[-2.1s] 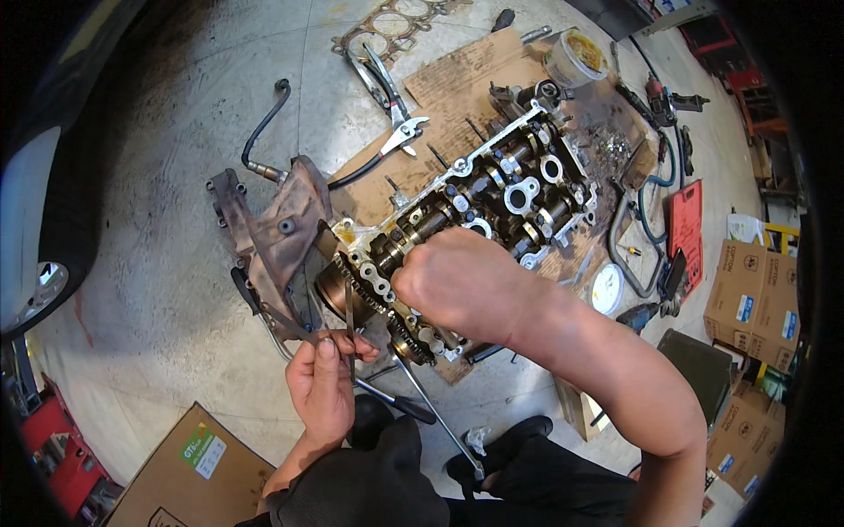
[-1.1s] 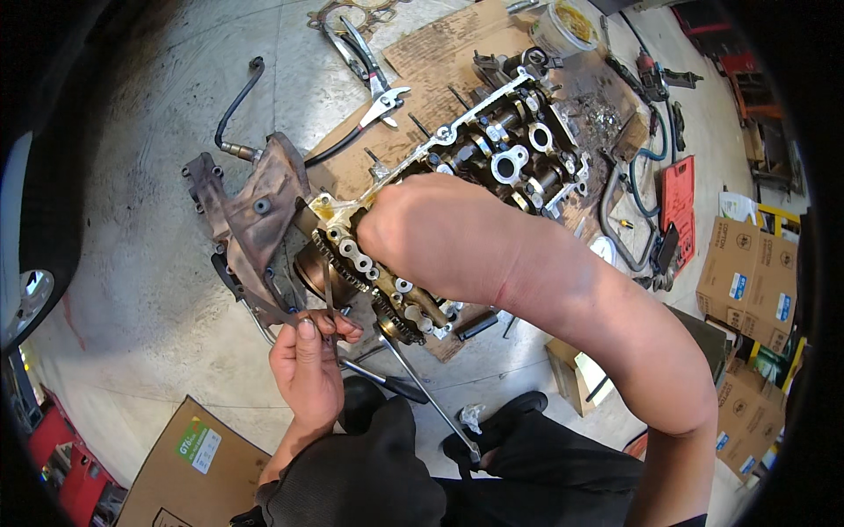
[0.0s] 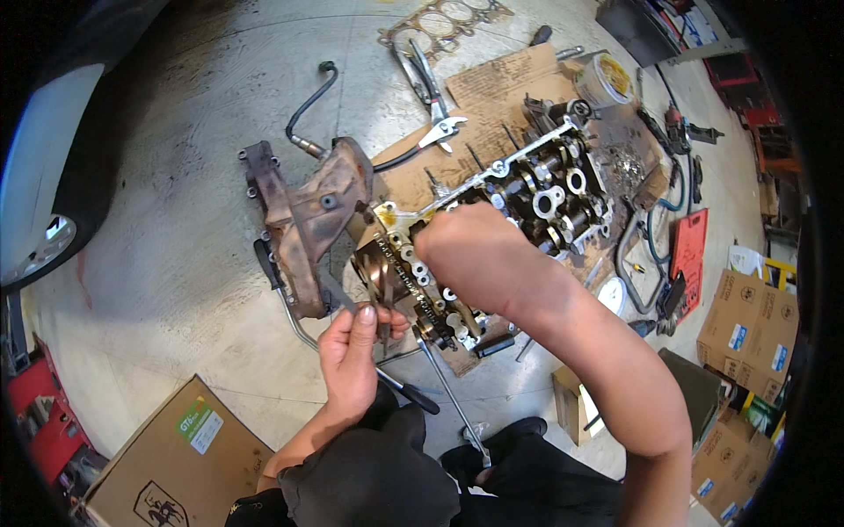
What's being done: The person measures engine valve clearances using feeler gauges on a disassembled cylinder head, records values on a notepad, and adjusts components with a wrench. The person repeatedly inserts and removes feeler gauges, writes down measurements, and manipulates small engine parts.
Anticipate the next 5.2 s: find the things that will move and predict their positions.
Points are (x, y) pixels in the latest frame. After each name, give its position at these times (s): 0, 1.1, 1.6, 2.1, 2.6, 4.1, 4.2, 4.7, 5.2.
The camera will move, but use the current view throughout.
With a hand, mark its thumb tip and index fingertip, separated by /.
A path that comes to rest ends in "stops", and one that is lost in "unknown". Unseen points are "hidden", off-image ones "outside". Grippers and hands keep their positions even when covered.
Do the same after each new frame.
bunch of feeler gauge blades: (363, 306) (386, 309) (395, 319) (402, 342) (412, 353) (340, 337) (342, 335) (347, 332) (359, 318)
single feeler gauge blade: hidden (427, 311) (440, 328) hidden hidden hidden hidden hidden hidden
single feeler gauge blade: hidden hidden hidden (441, 323) (472, 326) hidden hidden hidden (502, 218)
left hand: (364, 311)/(384, 319) (390, 319)/(411, 322) (403, 331)/(419, 332) (429, 350)/(437, 340) (436, 356)/(448, 353) (340, 333)/(366, 328) (341, 330)/(366, 327) (347, 324)/(370, 323) (373, 316)/(400, 317)
right hand: (442, 257)/(440, 258) (435, 348)/(450, 355) (434, 370)/(446, 379) (450, 336)/(453, 341) (486, 319)/(471, 329) (460, 264)/(459, 268) (457, 267)/(457, 272) (457, 269)/(458, 273) (550, 229)/(525, 206)

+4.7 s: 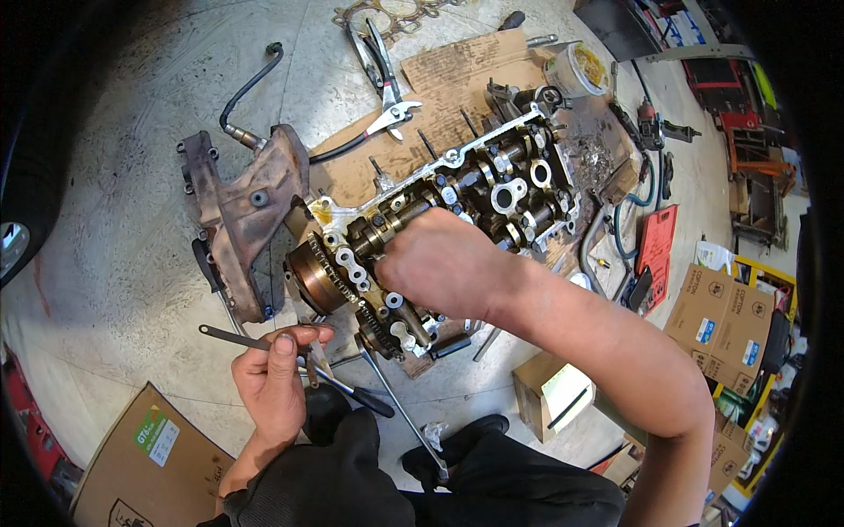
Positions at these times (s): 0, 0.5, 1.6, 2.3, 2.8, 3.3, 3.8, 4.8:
bunch of feeler gauge blades: (281, 347) (286, 338) (406, 213) (392, 243) (415, 215) (438, 193) (459, 284) (483, 460)
black pen: (570, 410) (570, 410) (570, 410) (563, 406) (589, 420) (578, 428) (579, 438) (568, 409)
left hand: (280, 339)/(307, 336) (301, 337)/(334, 333) (413, 213)/(398, 244) (397, 259)/(402, 280) (424, 224)/(427, 245) (453, 202)/(443, 229) (458, 296)/(430, 319) (490, 468)/(469, 480)
right hand: (401, 273)/(404, 278) (508, 240)/(477, 210) (567, 417)/(574, 408) (565, 407)/(569, 401) (580, 411)/(591, 409) (573, 417)/(569, 419) (574, 420)/(577, 414) (563, 389)/(566, 391)

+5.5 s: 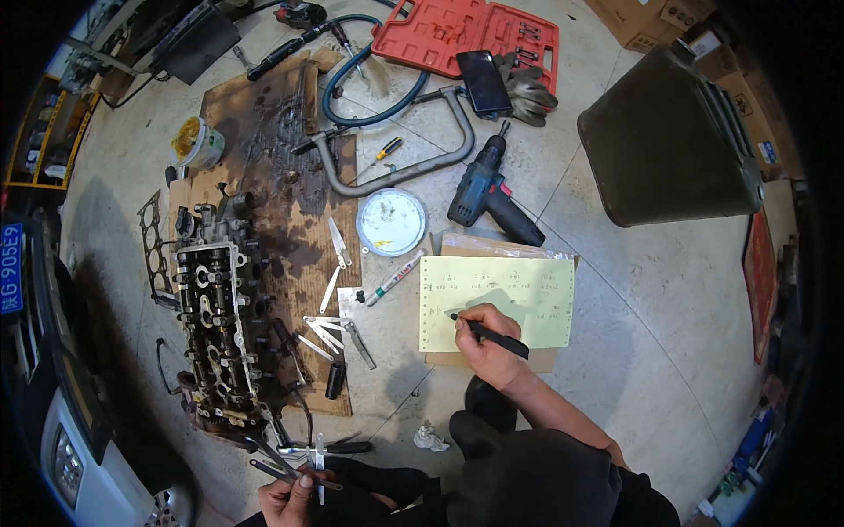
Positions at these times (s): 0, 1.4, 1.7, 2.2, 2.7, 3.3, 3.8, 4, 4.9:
bunch of feeler gauge blades: (298, 470) (298, 468) (298, 469) (297, 468) (298, 467) (298, 468) (300, 469) (300, 471) (217, 456)
black pen: (491, 336) (518, 339) (518, 340) (501, 339) (506, 337) (510, 337) (509, 345) (509, 380) (510, 249)
left hand: (307, 477)/(324, 480) (307, 474)/(321, 487) (307, 474)/(322, 485) (302, 473)/(299, 487) (303, 473)/(304, 486) (305, 472)/(309, 491) (307, 474)/(319, 488) (306, 475)/(321, 486) (228, 462)/(247, 465)
right hand: (459, 321)/(468, 320) (485, 323)/(493, 320) (487, 322)/(494, 321) (471, 325)/(479, 321) (475, 323)/(482, 321) (478, 322)/(486, 322) (478, 326)/(486, 323) (471, 358)/(478, 353) (489, 245)/(489, 224)

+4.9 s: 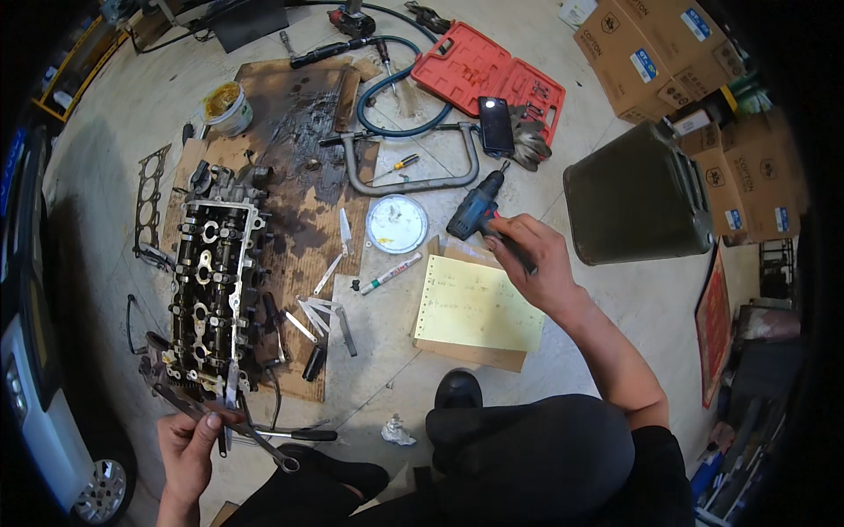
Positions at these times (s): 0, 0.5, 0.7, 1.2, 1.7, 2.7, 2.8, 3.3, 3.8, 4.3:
bunch of feeler gauge blades: (204, 410) (204, 416) (216, 401) (219, 389) (219, 379) (139, 427) (144, 420) (145, 396) (152, 399) (158, 393)
black pen: (512, 248) (513, 356) (475, 381) (510, 300) (455, 294) stops
long steel wrench: (261, 443) (261, 443) (261, 443) (261, 443) (261, 443) (261, 443) (254, 427) (260, 420) (286, 406) (284, 408)
left hand: (217, 416)/(234, 424) (211, 418)/(228, 426) (221, 403)/(237, 411) (229, 392)/(245, 400) (233, 385)/(249, 398) (136, 417)/(146, 406) (141, 410)/(150, 399) (143, 390)/(153, 383) (151, 395)/(160, 386) (158, 389)/(168, 380)
right hand: (493, 246)/(496, 229) (484, 344)/(488, 337) (468, 365)/(466, 349) (522, 297)/(521, 276) (496, 266)/(487, 250) (284, 441)/(280, 396) (281, 449)/(282, 419) (290, 442)/(290, 431) (307, 420)/(311, 415) (294, 421)/(300, 407)

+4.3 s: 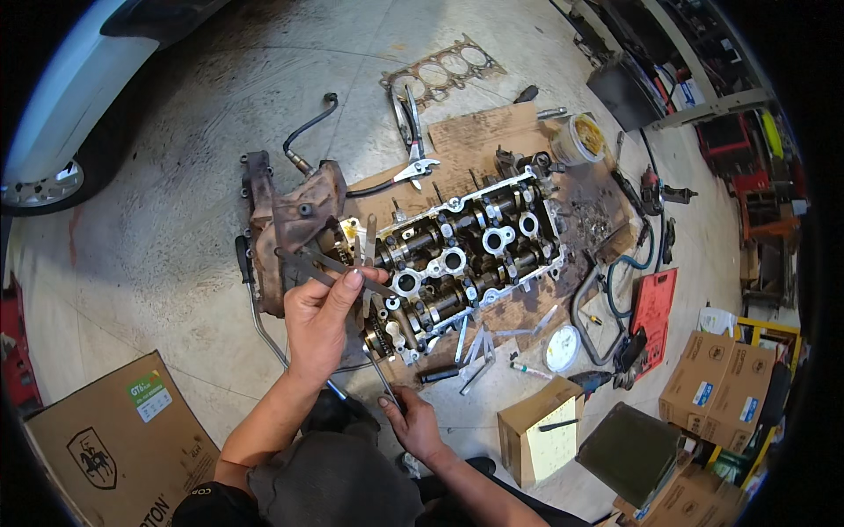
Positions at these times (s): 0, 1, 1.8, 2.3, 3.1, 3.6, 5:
bunch of feeler gauge blades: (340, 271) (416, 369) (429, 385) (426, 388) (427, 389) (427, 392) (421, 386)
single feeler gauge blade: hidden (450, 366) (501, 296) (494, 255) (496, 259) stops
long steel wrench: (385, 383) (399, 409) stops
left hand: (355, 275)/(376, 279) (421, 383)/(430, 385) (413, 409)/(421, 401) (411, 411)/(421, 407) (415, 413)/(426, 407) (411, 412)/(421, 407) (409, 408)/(422, 403)
right hand: (383, 401)/(393, 391) (447, 355)/(436, 349) (503, 294)/(501, 285) (507, 248)/(498, 247) (502, 254)/(499, 248) (496, 249)/(494, 243) (500, 257)/(497, 250)

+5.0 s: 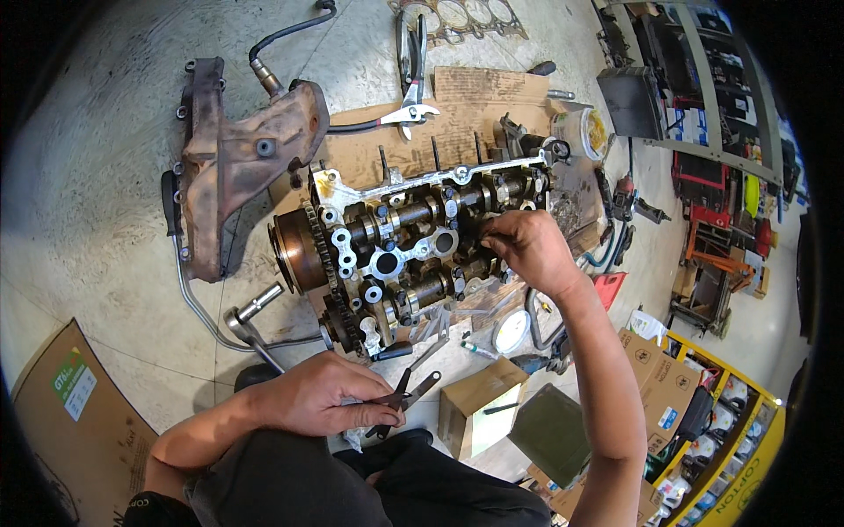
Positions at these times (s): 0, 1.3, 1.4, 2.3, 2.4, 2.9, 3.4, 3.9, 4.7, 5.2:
bunch of feeler gauge blades: (401, 398) (392, 400) (393, 399) (379, 396) (380, 395) (393, 397) (452, 366) (486, 355) (465, 332) (400, 330)
single feeler gauge blade: (480, 246) (512, 226) (509, 227) (502, 228) (503, 227) (576, 202) (559, 325) (512, 324) hidden hidden
single feeler gauge blade: hidden hidden hidden hidden hidden hidden hidden hidden (487, 312) (507, 228)
left hand: (390, 427)/(400, 416) (383, 421)/(394, 416) (383, 420)/(393, 415) (375, 411)/(367, 413) (375, 411)/(365, 414) (391, 416)/(393, 413) (458, 409)/(463, 400) (499, 383)/(502, 375) (467, 358)/(463, 353) (413, 349)/(424, 348)
right hand: (490, 243)/(489, 234) (525, 218)/(520, 216) (521, 222)/(517, 220) (514, 221)/(510, 218) (511, 220)/(510, 217) (594, 196)/(584, 205) (591, 305)/(558, 336) (535, 323)/(525, 330) (496, 319)/(491, 317) (520, 217)/(519, 214)

